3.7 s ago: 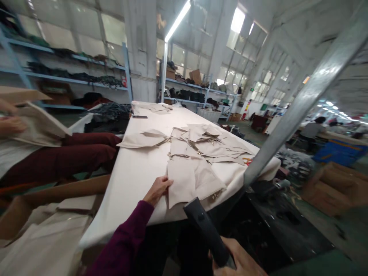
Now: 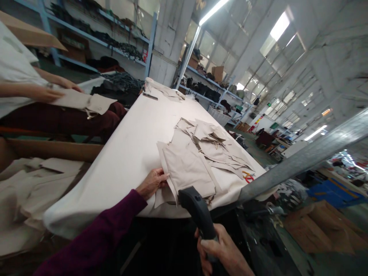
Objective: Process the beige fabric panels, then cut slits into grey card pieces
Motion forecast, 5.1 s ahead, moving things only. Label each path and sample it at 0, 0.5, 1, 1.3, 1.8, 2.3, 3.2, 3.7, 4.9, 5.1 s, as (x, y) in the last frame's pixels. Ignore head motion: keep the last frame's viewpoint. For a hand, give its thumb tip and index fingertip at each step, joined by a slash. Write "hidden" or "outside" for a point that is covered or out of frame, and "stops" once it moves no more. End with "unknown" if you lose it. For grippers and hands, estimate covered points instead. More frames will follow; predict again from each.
black vacuum nozzle with hose: (200, 212) (221, 199) (223, 201) (218, 206) (203, 186) (205, 190) (208, 190) (218, 187) (208, 203) (212, 212)
beige fabric panel with zipper: (185, 173) (186, 177) (179, 171) (169, 171) (163, 169) stops
left hand: (173, 175)/(174, 173) (177, 180)/(176, 178) (165, 162)/(163, 163) (186, 170)/(191, 168) (181, 175)/(185, 167) stops
right hand: (201, 241)/(197, 234) (219, 214)/(216, 215) (222, 212)/(222, 215) (218, 221)/(217, 223) (202, 193)/(202, 196) (207, 199)/(209, 202) (207, 198)/(209, 201) (217, 199)/(217, 205) (210, 217)/(210, 220) (217, 234)/(215, 234)

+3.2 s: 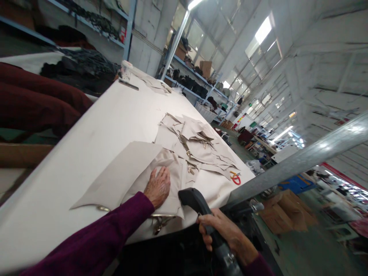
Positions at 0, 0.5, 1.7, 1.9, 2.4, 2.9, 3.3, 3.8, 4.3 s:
black vacuum nozzle with hose: (199, 204) (212, 202) (199, 222) (204, 234) (198, 201) (197, 199) (156, 170) (169, 155) (153, 166)
beige fabric panel with zipper: (141, 180) (141, 179) (142, 179) (141, 179) (142, 180) (148, 185) (136, 179) (143, 181) (137, 180)
left hand: (166, 183)/(170, 172) (166, 183)/(170, 173) (166, 183)/(170, 173) (166, 183)/(170, 173) (166, 183)/(170, 173) (141, 183)/(145, 173) (138, 191)/(146, 179) (136, 191)/(145, 178) (135, 192)/(144, 179)
right hand: (199, 215)/(200, 218) (212, 220)/(210, 225) (203, 244)/(202, 245) (212, 266)/(209, 263) (197, 218)/(200, 225) (201, 220)/(199, 225) (150, 178)/(155, 181) (162, 160)/(165, 165) (150, 175)/(153, 178)

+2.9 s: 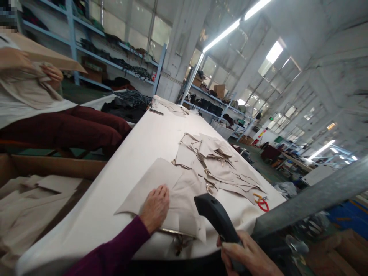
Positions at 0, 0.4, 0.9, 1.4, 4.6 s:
black vacuum nozzle with hose: (219, 219) (180, 186) (191, 173) (177, 182) (228, 244)
beige fabric panel with zipper: (171, 201) (161, 194) (167, 196) (162, 194) (188, 199)
left hand: (166, 198)/(169, 188) (163, 206)/(169, 194) (162, 206)/(169, 193) (161, 206)/(168, 194) (175, 199)/(170, 199)
right hand: (223, 241)/(221, 248) (175, 193)/(179, 197) (185, 177)/(187, 182) (174, 190)/(177, 194) (228, 266)/outside

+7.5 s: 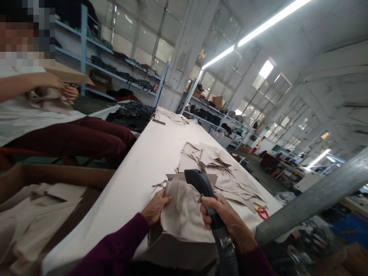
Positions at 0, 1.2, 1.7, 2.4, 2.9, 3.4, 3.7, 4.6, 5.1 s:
black vacuum nozzle with hose: (203, 186) outside outside (202, 260) (184, 228) (184, 223) (194, 239) (193, 222) (192, 212)
beige fabric panel with zipper: (183, 215) (183, 213) (181, 167) (169, 190) (167, 188) (167, 189) (169, 190) (171, 191) (172, 187)
left hand: (177, 197)/(178, 186) (171, 196)/(172, 184) (176, 167)/(176, 164) (154, 240)/(169, 230) (151, 238)/(165, 225) (151, 237)/(165, 226) (150, 238)/(165, 228) (145, 175)/(141, 182) (158, 183)/(161, 176)
right hand: (201, 196)/(200, 200) outside unknown

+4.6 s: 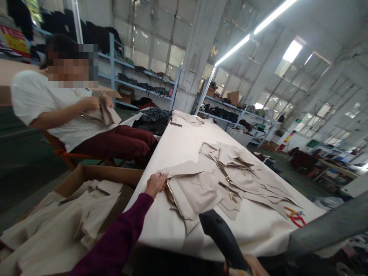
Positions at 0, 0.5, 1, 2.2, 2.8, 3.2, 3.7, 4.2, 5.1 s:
black vacuum nozzle with hose: (217, 221) (215, 211) (205, 190) (217, 180) (206, 174) (216, 177) (209, 182) (224, 185) (199, 175)
beige fabric panel with zipper: (193, 190) (193, 186) (192, 191) hidden (199, 205) (201, 205) (199, 206) (202, 204) (198, 210)
left hand: (168, 175)/(166, 181) (181, 182)/(183, 175) (180, 185)/(185, 177) unknown

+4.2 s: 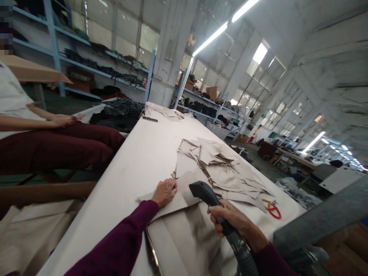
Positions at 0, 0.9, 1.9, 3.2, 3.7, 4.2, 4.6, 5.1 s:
black vacuum nozzle with hose: (208, 197) (176, 187) (203, 206) hidden hidden outside outside outside
beige fabric panel with zipper: (181, 222) (177, 231) (183, 234) hidden (164, 161) stops
beige fabric panel with zipper: hidden hidden hidden (195, 200) (197, 206) (200, 220) (191, 238) (193, 233)
left hand: (175, 187)/(175, 188) (147, 175)/(153, 175) (171, 194)/(171, 194) unknown
right hand: (209, 208)/(211, 210) (179, 195)/(181, 198) (204, 220)/(207, 222) unknown

